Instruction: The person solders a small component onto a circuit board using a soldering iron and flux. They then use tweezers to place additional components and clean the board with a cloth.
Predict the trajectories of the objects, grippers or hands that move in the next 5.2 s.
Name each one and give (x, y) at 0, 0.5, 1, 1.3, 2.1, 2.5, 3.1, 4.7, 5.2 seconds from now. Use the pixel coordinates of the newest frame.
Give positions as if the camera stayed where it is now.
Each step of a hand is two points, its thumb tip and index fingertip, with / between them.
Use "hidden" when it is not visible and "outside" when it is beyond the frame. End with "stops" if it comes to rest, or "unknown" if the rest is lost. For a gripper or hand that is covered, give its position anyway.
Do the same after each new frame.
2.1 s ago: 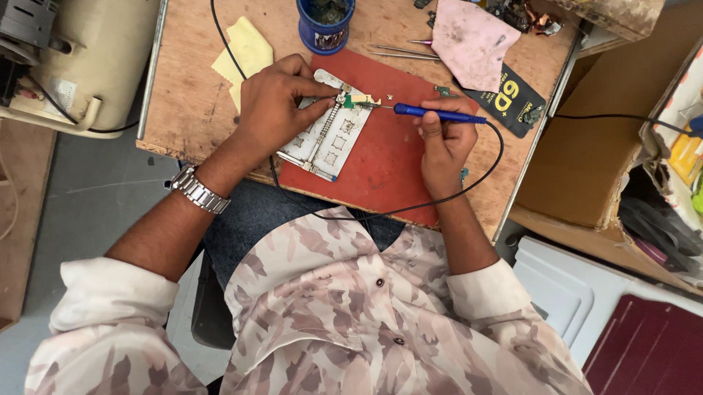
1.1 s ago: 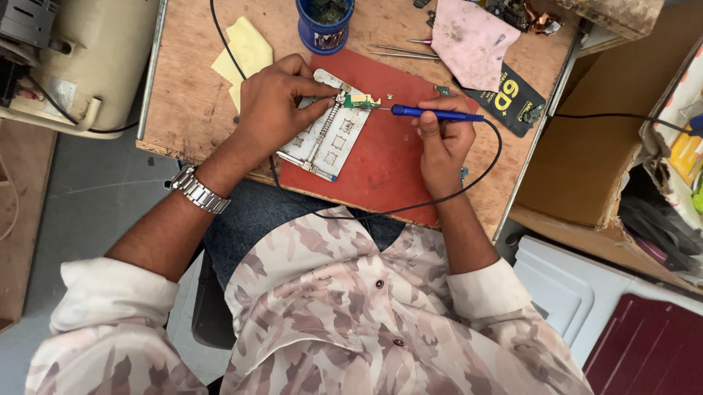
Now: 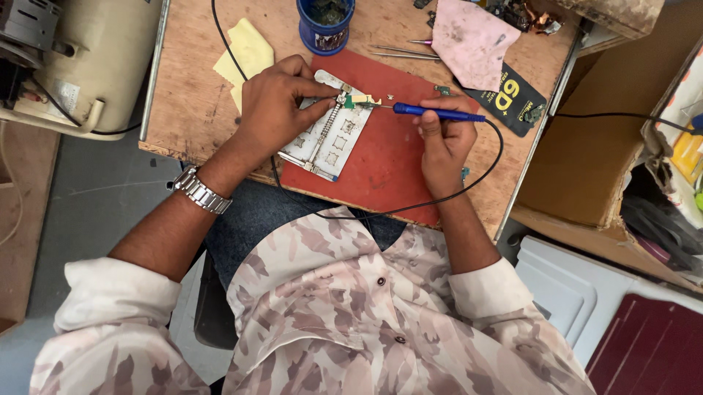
steel tweezers: hidden hidden hidden (130, 108) (269, 33) (255, 67) (240, 67) hidden (279, 100)
left hand: (331, 105)/(336, 92) (331, 105)/(336, 93) (331, 105)/(335, 92) (331, 105)/(333, 92) (277, 70)/(262, 51) (261, 79)/(247, 69) (232, 76)/(231, 66) (337, 187)/(332, 196) (323, 118)/(308, 148)

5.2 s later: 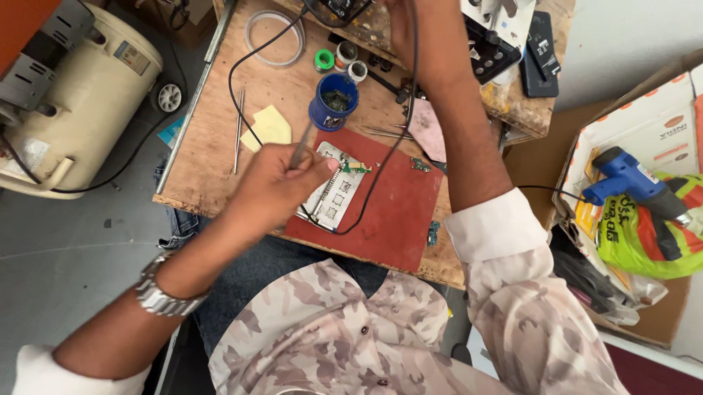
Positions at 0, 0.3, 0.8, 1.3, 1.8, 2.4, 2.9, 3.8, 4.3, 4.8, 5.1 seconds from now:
steel tweezers: (300, 148) (309, 181) (367, 215) (425, 218) (402, 195) (385, 190) (406, 179) (394, 220) (391, 221) (422, 209) (421, 206)
tiny metal component: (378, 165) (378, 165) (378, 165) (378, 165) (378, 165) (378, 165) (370, 150) (352, 201) (347, 198) (392, 163) (393, 172)
left hand: (335, 161)/(320, 183) (348, 186)/(310, 201) (372, 244)/(362, 245) (324, 241)/(312, 212) (266, 164)/(244, 157) (322, 171)/(309, 171) (333, 168)/(329, 166) (359, 205)/(367, 190) (359, 201)/(363, 186) (374, 218)/(378, 218) (366, 198)/(368, 190)
right hand: (392, 9)/outside (364, 34)/(359, 21) (367, 229)/(379, 224) (413, 201)/(423, 200) (391, 188)/(396, 179) (378, 184)/(384, 179) (396, 173)/(397, 169) (399, 220)/(396, 218) (396, 218)/(391, 215) (419, 199)/(419, 204) (410, 193)/(413, 196)

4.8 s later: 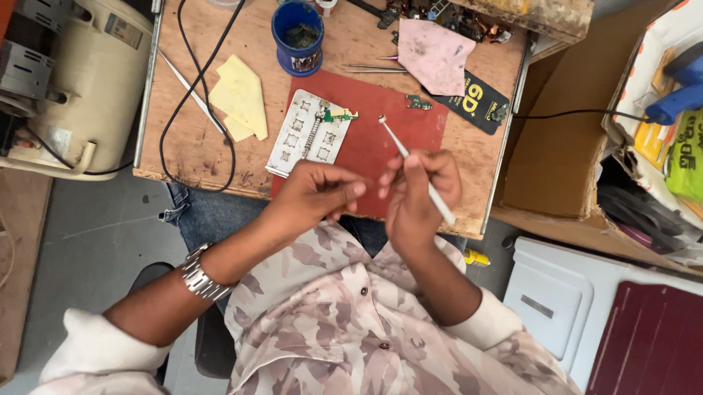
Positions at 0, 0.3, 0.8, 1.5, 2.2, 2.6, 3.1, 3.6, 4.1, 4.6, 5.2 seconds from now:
steel tweezers: (417, 172) (437, 164) (399, 175) (445, 133) (456, 131) (463, 130) stops
long steel tweezers: (377, 69) (377, 69) (377, 69) (377, 69) (377, 69) (387, 60) (492, 50) (606, 81) (464, 133) (447, 104) (446, 170)
blue plastic jar: (298, 39) (298, 39) (298, 39) (298, 39) (298, 39) (298, 39) (298, 39) (298, 39) (298, 39) (289, 41) (349, 113)
pink cloth: (434, 55) (434, 55) (434, 55) (434, 55) (434, 55) (425, 39) (413, 136) (449, 135) (481, 68) stops
tiny metal component: (382, 118) (394, 126) (375, 131) stops
left hand: (363, 188)/(371, 187) (358, 163)/(360, 154) (366, 165)/(375, 131) (357, 166)/(378, 126) (366, 164)/(371, 125) (312, 99)/(307, 99) (310, 73)/(267, 28) (442, 131)/(440, 122) (332, 97)/(321, 106) (310, 73)/(279, 21) (381, 129)/(350, 80)
right hand: (414, 160)/(416, 166) (415, 149)/(418, 152) (381, 170)/(385, 167) (451, 138)/(441, 111) (402, 81)/(391, 64) (396, 63)/(397, 56) (490, 63)/(492, 56) (613, 75)/(611, 77) (464, 132)/(472, 132) (443, 104)/(447, 104) (444, 163)/(452, 158)

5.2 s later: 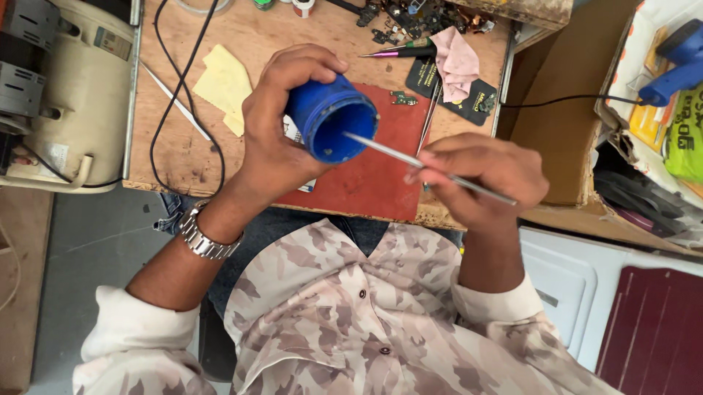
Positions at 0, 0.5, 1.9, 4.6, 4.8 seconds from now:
long steel tweezers: (431, 169) (415, 195) (397, 154) (428, 160) (437, 155)
blue plastic jar: (330, 115) (322, 120) (307, 99) (247, 43) (247, 43)
small white flux container: (304, 5) (304, 5) (304, 5) hidden (342, 27)
left hand: (362, 130)/(322, 83) (364, 131)/(308, 91) (329, 96)/(287, 66) unknown
right hand: (426, 162)/(435, 156) (401, 186)/(419, 188) (413, 141)/(410, 150) (418, 158)/(423, 160) (436, 154)/(439, 157)

